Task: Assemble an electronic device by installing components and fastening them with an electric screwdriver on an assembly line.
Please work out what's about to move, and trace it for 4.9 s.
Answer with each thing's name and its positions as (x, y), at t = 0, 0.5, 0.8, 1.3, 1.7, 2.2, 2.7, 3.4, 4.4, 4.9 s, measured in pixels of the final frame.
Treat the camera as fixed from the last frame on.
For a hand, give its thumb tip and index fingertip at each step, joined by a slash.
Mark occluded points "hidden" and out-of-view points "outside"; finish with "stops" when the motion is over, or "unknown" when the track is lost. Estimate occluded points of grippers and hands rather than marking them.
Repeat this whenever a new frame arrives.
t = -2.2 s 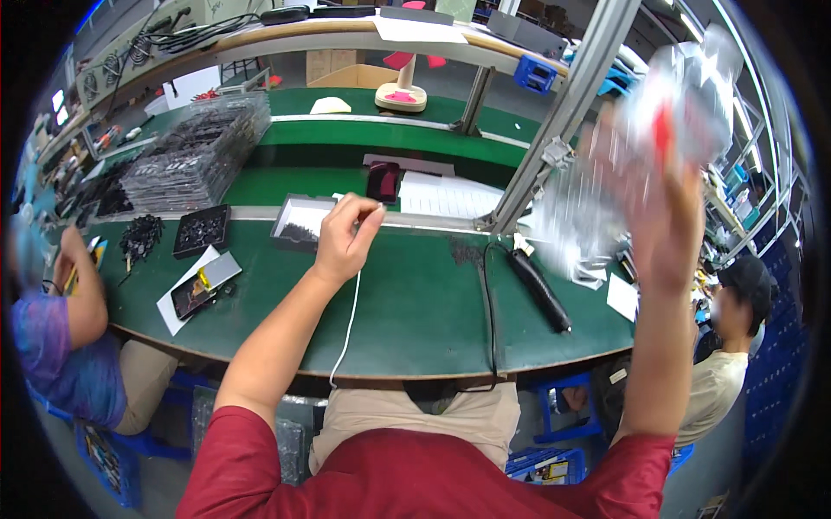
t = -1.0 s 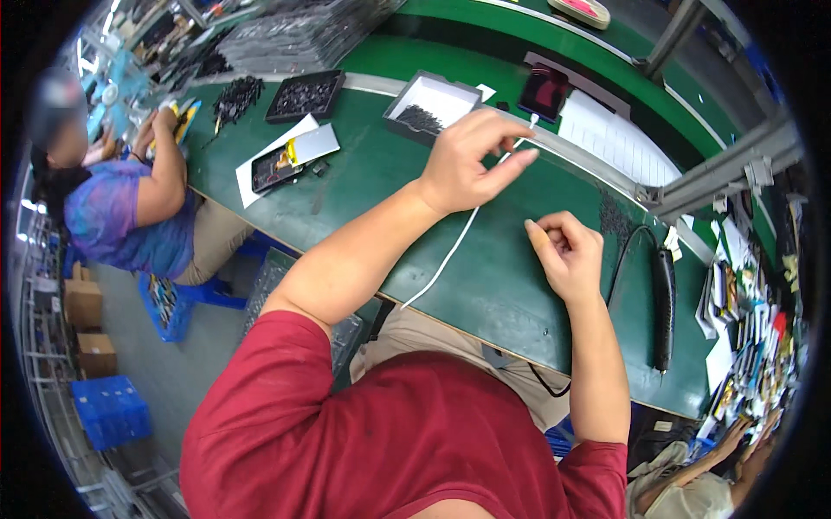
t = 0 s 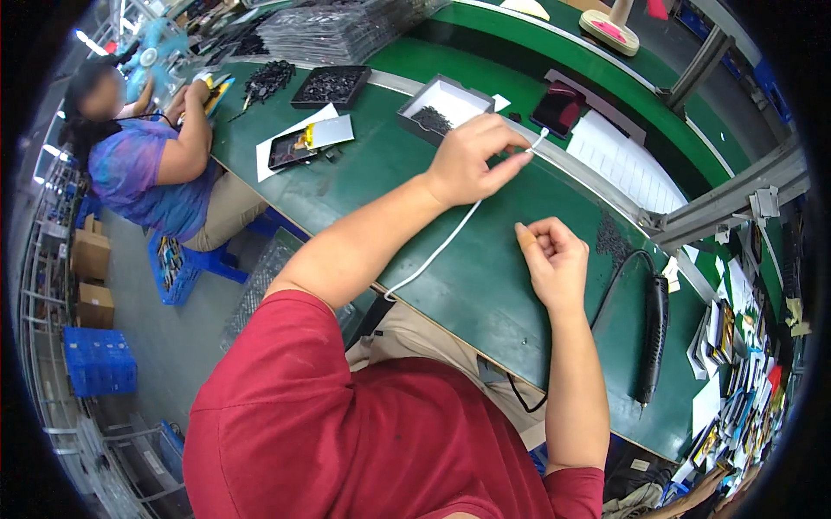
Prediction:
small black round clump: (515, 117) (515, 117) (531, 129) (564, 160) (563, 202) (549, 197) (547, 199) (547, 191) (257, 120) (257, 120)
left hand: (523, 157)/(519, 149) (539, 196)/(539, 182) (545, 196)/(543, 186) (548, 163)/(547, 158) (553, 199)/(561, 190) (535, 207)/(558, 182) (533, 207)/(553, 182) (529, 170)/(532, 190) (246, 119)/(247, 118) (295, 168)/(284, 110)
right hand: (518, 228)/(527, 239) (548, 198)/(551, 189) (529, 122)/(535, 113) (571, 171)/(573, 165) (576, 206)/(584, 196) (563, 198)/(574, 184) (566, 197)/(569, 181) (552, 195)/(549, 189) (527, 204)/(530, 206) (525, 206)/(528, 206)

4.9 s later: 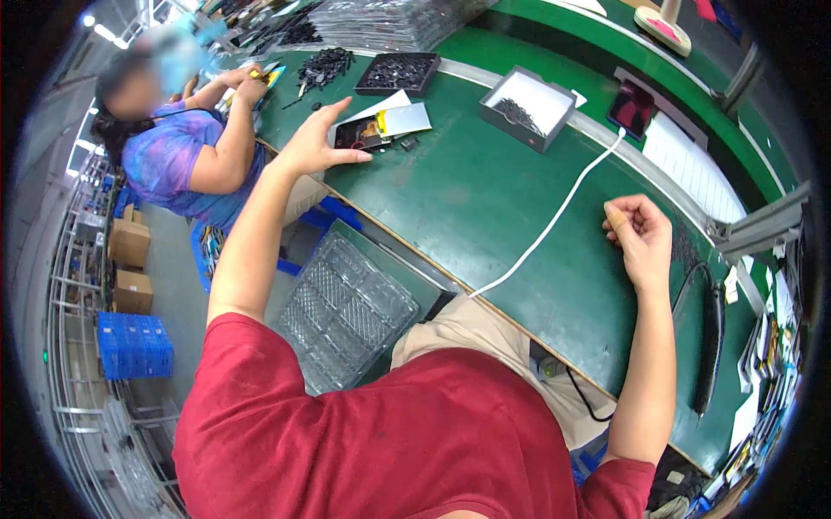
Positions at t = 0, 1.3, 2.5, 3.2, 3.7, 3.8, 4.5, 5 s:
opened black device with silver battery: (379, 127) (382, 137) (581, 249) (592, 263) (603, 265) stops
white paper sheet: (367, 122) (355, 170) (572, 265) (575, 266) (587, 268) stops
left hand: (362, 158)/(347, 96) (344, 135)/(356, 130) (546, 217)/(542, 211) (583, 199)/(581, 184) (597, 249)/(638, 196) (590, 254)/(634, 203) (593, 261)/(621, 207) (596, 254)/(621, 196)
right hand: (606, 208)/(608, 208) (587, 201)/(589, 199) (598, 209)/(605, 217) (616, 228)/(623, 210) (657, 211)/(662, 207) (670, 220)/(673, 221) (642, 278)/(643, 273) (639, 271)/(639, 281)

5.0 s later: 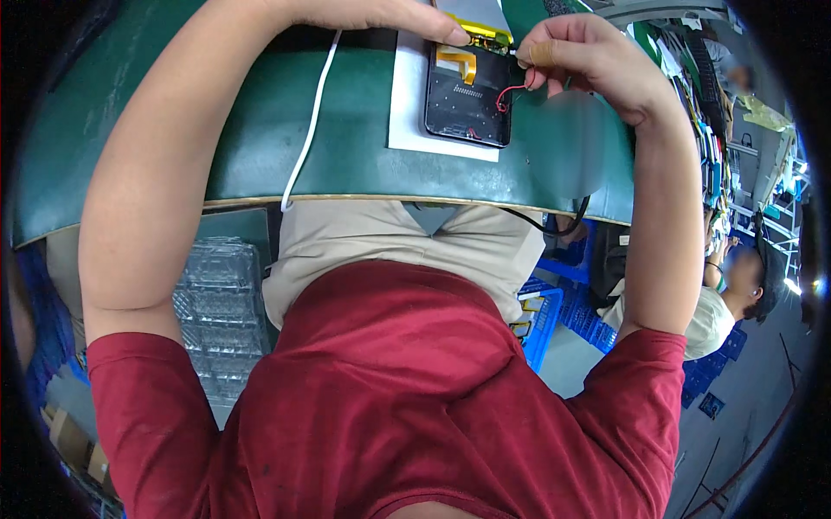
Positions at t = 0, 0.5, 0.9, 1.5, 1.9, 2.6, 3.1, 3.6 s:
black electric screwdriver: (636, 126) (636, 126) (636, 126) (636, 126) (636, 126) (643, 105) (683, 76) (692, 92)
left hand: (449, 42)/outside (445, 40)/outside (444, 40)/outside (440, 41)/outside (426, 41)/outside (433, 39)/outside (442, 30)/outside (454, 0)/outside
right hand: (520, 47)/(522, 61) (513, 44)/(521, 57) (513, 46)/(520, 58) (511, 49)/(516, 60) (496, 127)/(527, 96) (633, 90)/(655, 89) (705, 52)/(691, 36) (730, 86)/(709, 52)

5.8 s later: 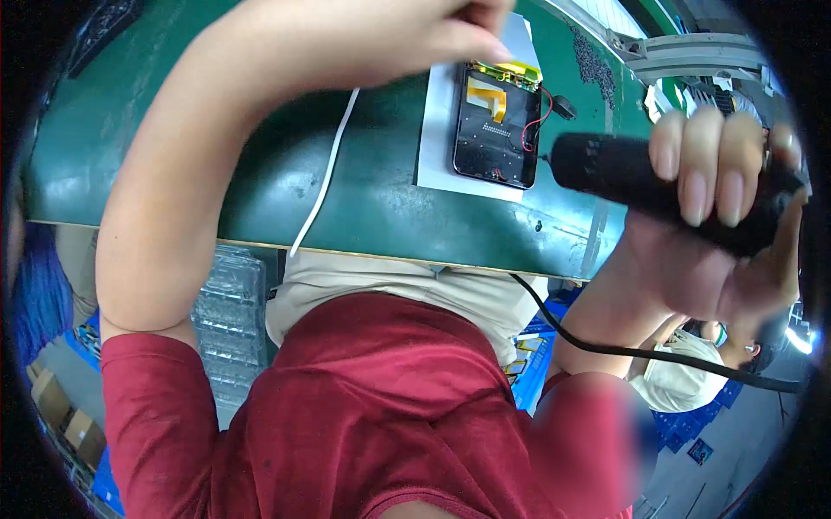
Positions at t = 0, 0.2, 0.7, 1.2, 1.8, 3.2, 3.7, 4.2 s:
black electric screwdriver: (675, 186) (643, 96) (689, 107) (702, 147) (726, 90) (741, 154) (751, 173) (753, 184)
left hand: (489, 70)/(461, 54) (440, 47)/(392, 41) (425, 70)/(412, 67) (434, 67)/(417, 79) (435, 72)/(419, 76) (487, 100)/(475, 80) (501, 123)/(476, 78) (499, 117)/(498, 87)

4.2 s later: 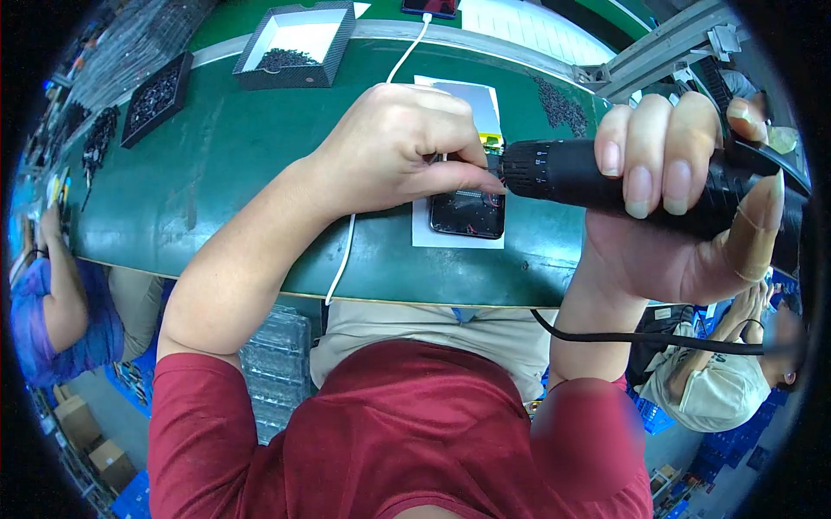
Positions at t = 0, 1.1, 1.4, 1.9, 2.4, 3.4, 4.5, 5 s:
black electric screwdriver: (649, 184) (604, 232) (599, 233) (595, 229) (616, 223) (640, 171) (651, 167) (630, 173)
left hand: (471, 186)/(463, 163) (463, 230)/(474, 148) (463, 230)/(471, 156) (457, 230)/(462, 170) (451, 225)/(461, 164) (502, 186)/(503, 167) (504, 183)/(497, 158) (500, 184)/(487, 166)
right hand: (778, 245)/(769, 136) (700, 241)/(656, 147) (700, 249)/(648, 151) (689, 223)/(644, 171) (730, 260)/(688, 131) (779, 218)/(732, 149) (767, 195)/(722, 133) (748, 169)/(693, 105)

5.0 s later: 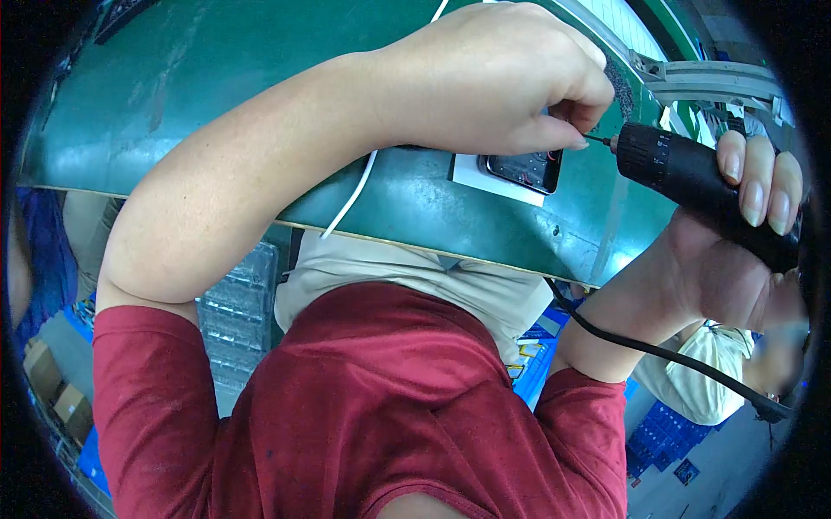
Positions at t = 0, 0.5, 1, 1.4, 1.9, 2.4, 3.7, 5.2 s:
black electric screwdriver: (708, 184) (687, 173) (676, 163) (674, 160) (669, 157) (737, 200) (716, 192) (714, 201)
left hand: (571, 140)/(563, 117) (513, 177)/(515, 106) (511, 181)/(505, 114) (507, 182)/(501, 116) (507, 187)/(498, 119) (505, 158)/(520, 115) (561, 124)/(565, 109) (548, 130)/(549, 110)
right hand: (796, 235)/(782, 167) (781, 193)/(765, 127) (761, 158)/(734, 108) (747, 140)/(721, 102) (725, 115)/(710, 122) (776, 190)/(767, 158) (791, 260)/(791, 198) unknown

